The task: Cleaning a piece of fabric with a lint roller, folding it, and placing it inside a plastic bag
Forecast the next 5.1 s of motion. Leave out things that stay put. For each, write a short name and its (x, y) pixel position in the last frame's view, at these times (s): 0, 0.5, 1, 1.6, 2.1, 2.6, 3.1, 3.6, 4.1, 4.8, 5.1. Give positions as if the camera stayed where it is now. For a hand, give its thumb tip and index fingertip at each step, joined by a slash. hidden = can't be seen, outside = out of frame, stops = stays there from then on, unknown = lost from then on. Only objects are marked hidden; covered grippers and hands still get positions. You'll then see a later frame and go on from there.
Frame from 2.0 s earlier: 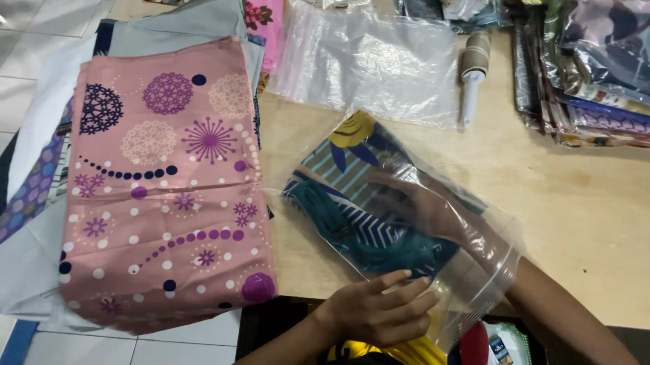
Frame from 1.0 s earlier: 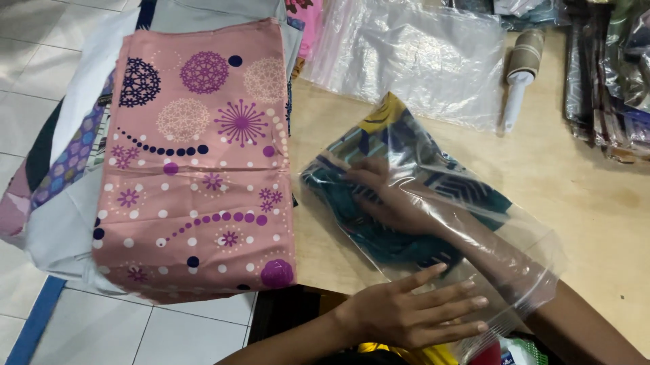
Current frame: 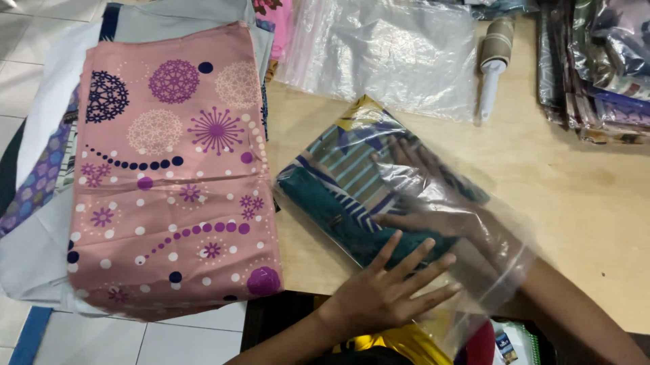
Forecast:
folded teal patterned fabric: (376, 185) (381, 180) (388, 178) (395, 178) (400, 179) (405, 179) (404, 176) (407, 181) (394, 186) (394, 181) (395, 178)
clear plastic zip bag: (403, 211) (407, 206) (416, 203) (416, 203) (418, 205) (423, 205) (419, 204) (427, 206) (415, 209) stops
left hand: (439, 314)/(461, 287) (435, 334)/(460, 288) (402, 237)/(407, 184) (362, 186)/(335, 143) (363, 184)/(337, 143) (364, 183)/(339, 141) (361, 184)/(341, 139) (339, 173)/(333, 138) (386, 277)/(408, 240) (403, 280)/(409, 273) (412, 294)/(414, 270)
right hand: (383, 219)/(373, 173) (379, 212)/(361, 176) (396, 173)/(375, 147) (377, 168)/(366, 132) (381, 180)/(372, 134) (386, 180)/(370, 148) (383, 191)/(365, 155) (386, 215)/(372, 162) (415, 300)/(400, 228) (413, 259)/(411, 224) (409, 242)/(419, 215)

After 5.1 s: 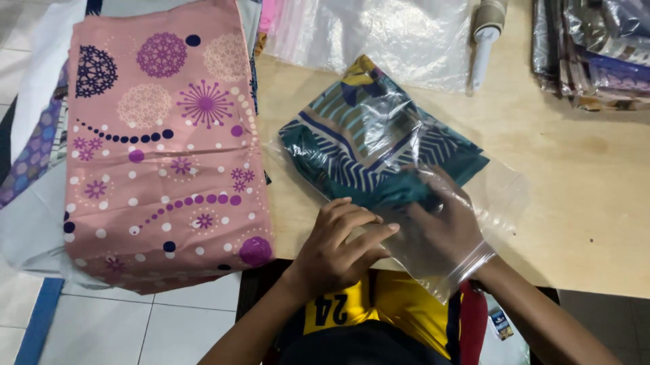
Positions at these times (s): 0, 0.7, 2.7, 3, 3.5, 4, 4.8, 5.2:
folded teal patterned fabric: (380, 142) (379, 147) (371, 154) (369, 157) (369, 152) (372, 153) (377, 155) (380, 154)
clear plastic zip bag: (403, 172) (399, 170) (390, 169) (382, 168) (383, 167) (388, 169) (398, 172) (401, 172)
left hand: (395, 252)/(396, 228) (325, 171)/(319, 136) (482, 269)/(487, 209) (454, 273)/(470, 233) (454, 278)/(475, 248) (448, 282)/(472, 245) (464, 275)/(481, 250) (457, 269)/(481, 235)
right hand: (396, 207)/(406, 180) (404, 235)/(394, 213) (363, 150)/(342, 129) (322, 159)/(313, 142) (308, 166)/(289, 152) (319, 151)/(303, 119) (357, 130)/(364, 80) (379, 149)/(375, 107)

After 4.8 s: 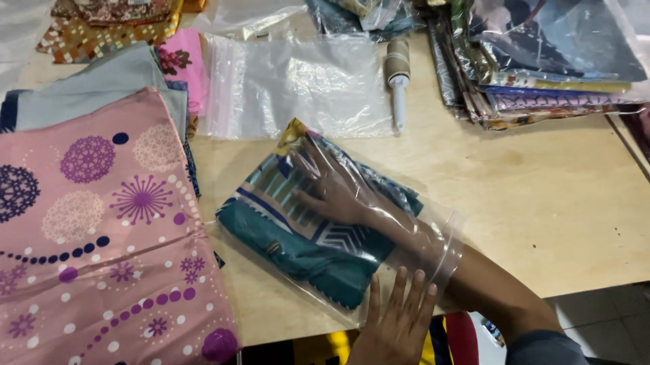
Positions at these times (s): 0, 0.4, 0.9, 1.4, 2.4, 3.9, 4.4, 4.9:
left hand: (425, 317)/(433, 289) (415, 315)/(427, 278) (308, 156)/(315, 136) (306, 163)/(316, 131) (305, 164)/(313, 136) stops
right hand: (296, 196)/(291, 149) (320, 210)/(307, 172) (319, 213)/(310, 171) (320, 205)/(320, 158) (321, 207)/(319, 161) (314, 204)/(318, 146) (316, 202)/(320, 145) (319, 208)/(322, 154)

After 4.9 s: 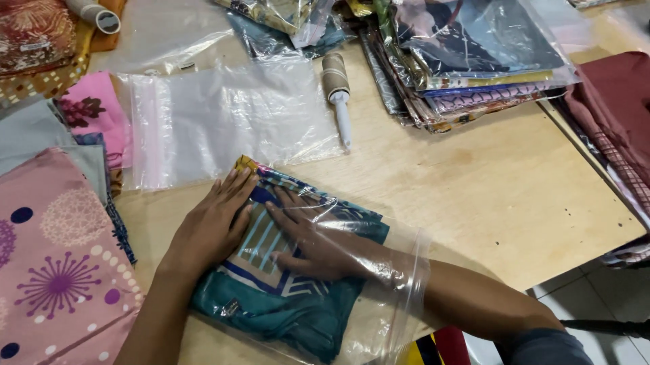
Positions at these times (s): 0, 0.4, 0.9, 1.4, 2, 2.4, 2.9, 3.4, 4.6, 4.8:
folded teal patterned fabric: (286, 262) (286, 262) (286, 261) (277, 262) (276, 260) (267, 266) (275, 262) (277, 261) (284, 258) (285, 254)
clear plastic zip bag: (309, 272) (309, 272) (309, 271) (302, 275) (301, 273) (292, 280) (301, 275) (304, 278) (310, 276) (314, 272)
left hand: (250, 209)/(256, 177) (250, 207)/(257, 176) (251, 208)/(259, 180) (202, 193)/(209, 167) (219, 207)/(231, 183) (205, 205)/(210, 177) (232, 216)/(238, 193) (242, 212)/(249, 182) (247, 219)/(250, 181) (249, 220)/(254, 185)
right hand: (273, 259)/(266, 198) (274, 260)/(266, 200) (273, 259)/(264, 197) (264, 260)/(254, 211) (262, 271)/(240, 216) (258, 271)/(236, 218) (254, 285)/(229, 228) (232, 257)/(222, 214) (296, 290)/(268, 253) (439, 282)/(414, 264)

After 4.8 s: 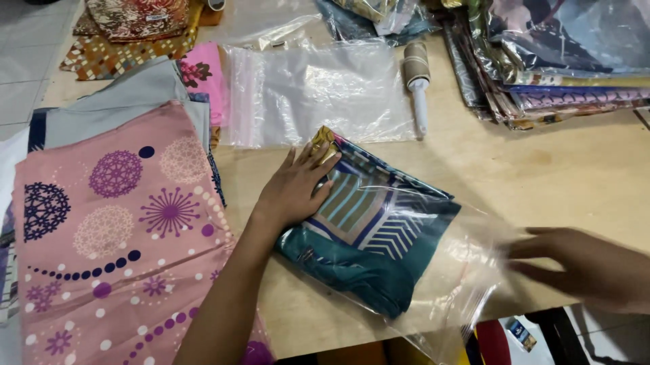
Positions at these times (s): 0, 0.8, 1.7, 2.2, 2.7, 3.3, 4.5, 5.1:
folded teal patterned fabric: (361, 219) (353, 218) (351, 223) (393, 210) (391, 213) (389, 211) (389, 215) (393, 218)
clear plastic zip bag: (386, 239) (372, 230) (370, 239) (414, 211) (409, 211) (406, 210) (407, 214) (414, 216)
left hand: (333, 182)/(340, 153) (338, 178)/(340, 146) (312, 169)/(300, 167) (333, 204)/(302, 179) (366, 197)/(337, 158) (364, 196)/(335, 156) (366, 194)/(334, 156) (389, 235)/(356, 187)
right hand: (514, 267)/(488, 248) (354, 220)/(352, 169) (407, 181)/(417, 178) (418, 140)/(420, 121) (374, 195)/(375, 153) (360, 222)/(355, 176) (390, 190)/(398, 145) (386, 252)/(386, 201)

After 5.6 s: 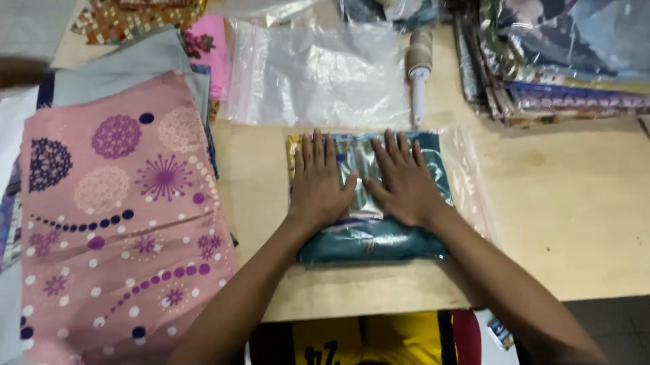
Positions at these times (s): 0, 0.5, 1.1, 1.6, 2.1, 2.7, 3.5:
left hand: (356, 172)/(329, 135) (357, 174)/(333, 129) (357, 174)/(336, 136) (356, 175)/(336, 136) (356, 177)/(337, 137) (357, 175)/(337, 136) (333, 153)/(327, 121)
right hand: (361, 178)/(372, 138) (359, 177)/(373, 130) (352, 187)/(361, 142) (366, 175)/(377, 137) (380, 169)/(390, 133) (411, 161)/(420, 126) (405, 168)/(400, 131)

